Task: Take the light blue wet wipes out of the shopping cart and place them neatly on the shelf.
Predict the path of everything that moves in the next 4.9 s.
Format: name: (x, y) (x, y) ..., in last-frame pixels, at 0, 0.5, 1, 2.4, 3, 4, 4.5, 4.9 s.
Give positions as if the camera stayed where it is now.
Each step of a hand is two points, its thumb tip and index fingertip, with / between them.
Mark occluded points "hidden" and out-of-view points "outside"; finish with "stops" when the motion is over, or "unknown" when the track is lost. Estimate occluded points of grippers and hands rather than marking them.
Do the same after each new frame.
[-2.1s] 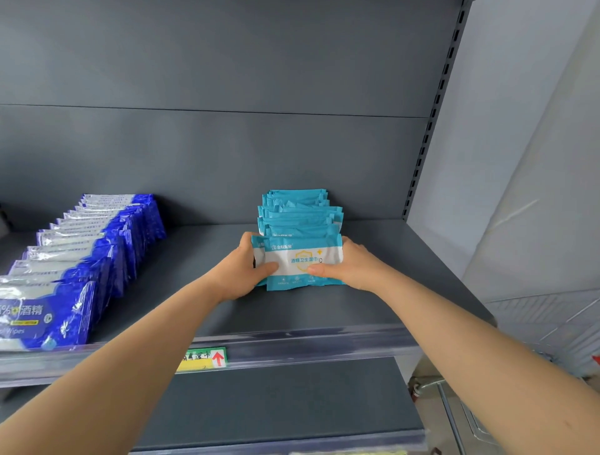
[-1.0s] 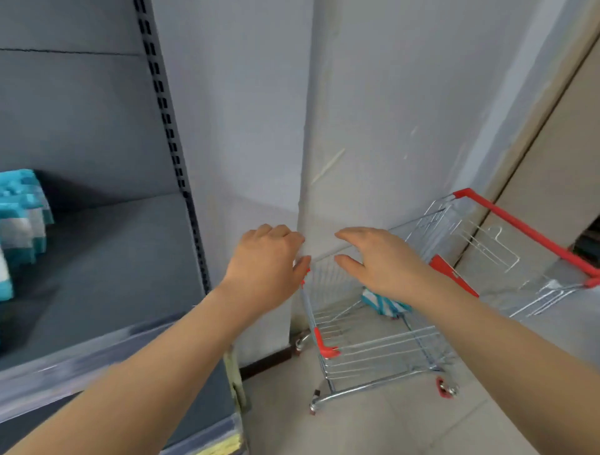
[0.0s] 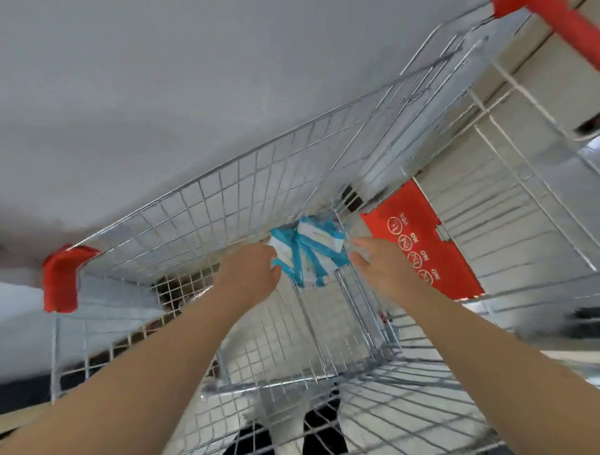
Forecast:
bunch of light blue wet wipes packs: (294, 256) (291, 256) (288, 264) (286, 253) (193, 214) hidden hidden hidden
bunch of light blue wet wipes packs: (322, 242) (316, 243) (323, 253) (329, 253) (307, 197) hidden hidden hidden
left hand: (278, 260)/(277, 252) (289, 266)/(286, 265) (277, 269)/(279, 267) (280, 249)/(273, 247) (169, 193)/(158, 172) unknown
right hand: (349, 252)/(350, 246) (315, 242)/(319, 238) (323, 245)/(326, 249) (330, 250)/(329, 251) (309, 181)/(313, 175) unknown

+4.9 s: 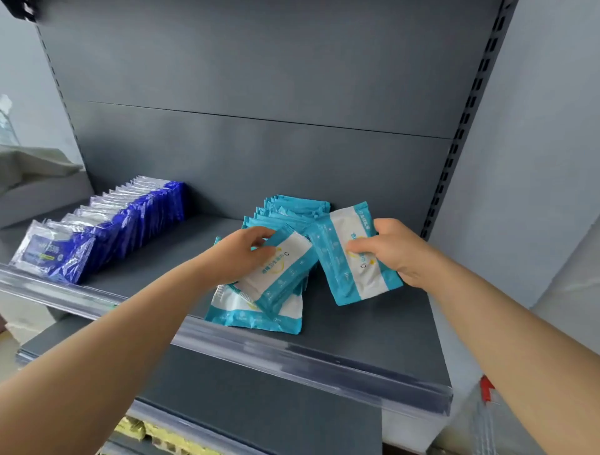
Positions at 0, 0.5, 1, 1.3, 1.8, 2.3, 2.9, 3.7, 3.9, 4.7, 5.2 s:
bunch of light blue wet wipes packs: (277, 267) (272, 263) (279, 281) (283, 281) (265, 295) (266, 270) (266, 268) (266, 266) (250, 265) (269, 251) (269, 251)
bunch of light blue wet wipes packs: (354, 253) (363, 298) (342, 318) (342, 318) (342, 318) (342, 318) (347, 297) (334, 271) (284, 283) (258, 299) (247, 294)
left hand: (277, 246)/(279, 233) (264, 272)/(275, 235) (255, 285)/(275, 241) (259, 263)/(264, 248) (243, 297)/(240, 264) (246, 274)/(249, 228) (247, 270)/(249, 225) (249, 274)/(237, 216) (243, 265)/(242, 219) (238, 278)/(234, 233) (454, 344)/(451, 317)
right hand: (348, 250)/(350, 243) (343, 277)/(363, 256) (290, 296)/(309, 269) (296, 310)/(322, 256) (279, 313)/(298, 275) (271, 279)/(294, 250) (349, 291)/(383, 288) (339, 269)/(342, 252) (291, 287)/(286, 267) (275, 282)/(313, 259) (504, 355)/(515, 324)

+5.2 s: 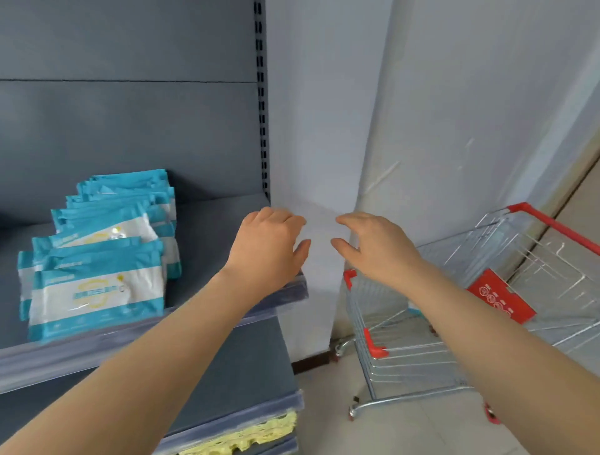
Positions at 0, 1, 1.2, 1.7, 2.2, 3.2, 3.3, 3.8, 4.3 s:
light blue wet wipes pack: hidden (432, 298) (432, 298) (424, 310) (411, 308) (410, 255) (411, 247) (360, 223) (116, 283)
light blue wet wipes pack: hidden (453, 300) (453, 300) (444, 311) (434, 310) (439, 236) (441, 225) (380, 164) (210, 196)
left hand: (302, 244)/(296, 227) (439, 276)/(435, 274) (431, 289)/(428, 288) (423, 314)/(412, 303) (409, 310)/(404, 308) (403, 259)/(401, 251) (403, 251)/(400, 244) (342, 227)/(329, 218) (83, 282)/(52, 262)
right hand: (332, 237)/(335, 215) (477, 279)/(475, 280) (466, 294)/(464, 295) (449, 313)/(448, 309) (434, 314)/(435, 312) (446, 239)/(446, 238) (449, 228)/(453, 227) (397, 170)/(398, 160) (234, 203)/(230, 187)

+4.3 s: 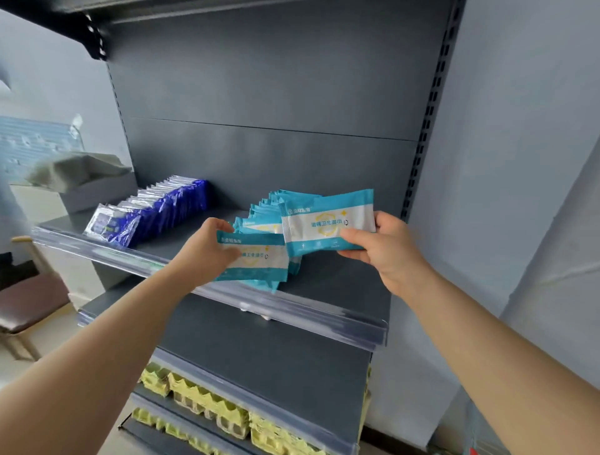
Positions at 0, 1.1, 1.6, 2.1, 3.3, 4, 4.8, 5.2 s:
light blue wet wipes pack: (252, 256) (245, 250) (252, 247) (253, 241) hidden hidden (248, 241) (248, 241)
light blue wet wipes pack: (327, 222) (244, 258) (247, 261) (246, 260) (246, 255) (240, 261) stops
left hand: (239, 248)/(232, 231) (235, 250)/(233, 232) (243, 266)/(242, 211) (242, 262)/(238, 215) (244, 259)/(243, 218) (236, 261)/(236, 216) (250, 204)/(249, 213) (258, 199)/(258, 202)
right hand: (340, 232)/(345, 220) (248, 265)/(264, 259) (287, 221)/(284, 212) (284, 228)/(289, 235) (265, 234)/(281, 219) (260, 241)/(286, 225) (295, 215)/(308, 221) (306, 208)/(298, 213)

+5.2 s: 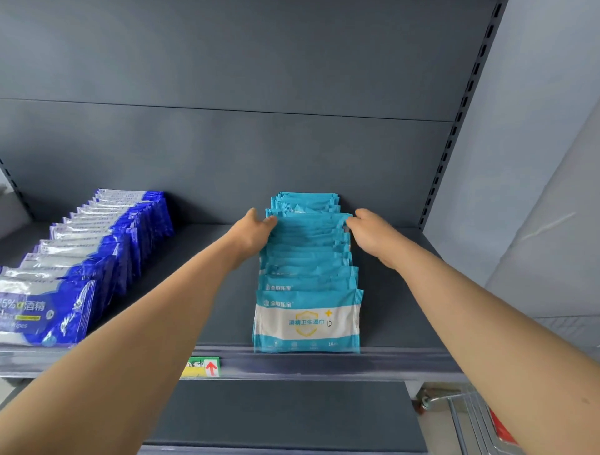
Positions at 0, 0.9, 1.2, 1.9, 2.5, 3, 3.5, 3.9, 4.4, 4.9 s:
left hand: (274, 214)/(264, 216) (285, 202)/(292, 206) (284, 202)/(289, 200) (305, 327)/(292, 242) (298, 266)/(261, 222) (275, 212)/(273, 212) (289, 212)/(291, 208) (291, 204)/(279, 197) (294, 250)/(291, 237) (279, 262)/(279, 242)
right hand: (350, 219)/(346, 227) (329, 206)/(316, 212) (330, 203)/(320, 208) (330, 330)/(331, 238) (321, 273)/(332, 238) (337, 225)/(344, 228) (324, 218)/(327, 206) (322, 210)/(334, 195) (316, 249)/(323, 234) (355, 258)/(341, 242)

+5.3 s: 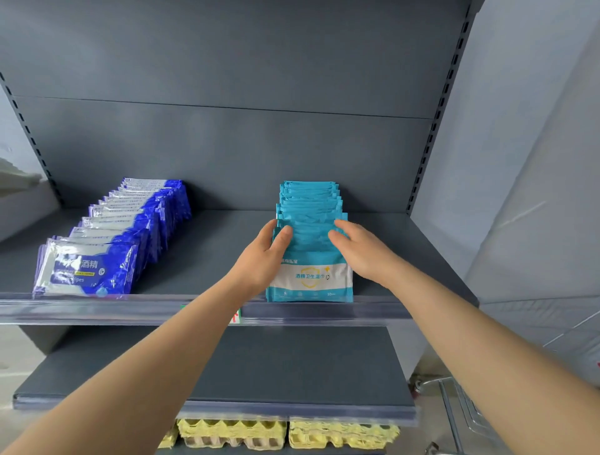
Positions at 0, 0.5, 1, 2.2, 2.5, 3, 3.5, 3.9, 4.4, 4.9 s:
left hand: (289, 228)/(280, 219) (274, 231)/(268, 220) (109, 248)/(105, 222) (90, 241)/(98, 239) (79, 257)/(82, 228) (75, 284)/(63, 249) (78, 286)/(76, 236) (71, 291)/(81, 246) (97, 207)/(98, 214) (112, 184)/(114, 187)
right hand: (331, 230)/(336, 219) (315, 226)/(322, 217) (150, 235)/(168, 221) (105, 249)/(133, 231) (96, 264)/(126, 216) (109, 274)/(112, 231) (105, 260)/(137, 224) (91, 263)/(125, 231) (118, 211)/(152, 214) (160, 188)/(185, 189)

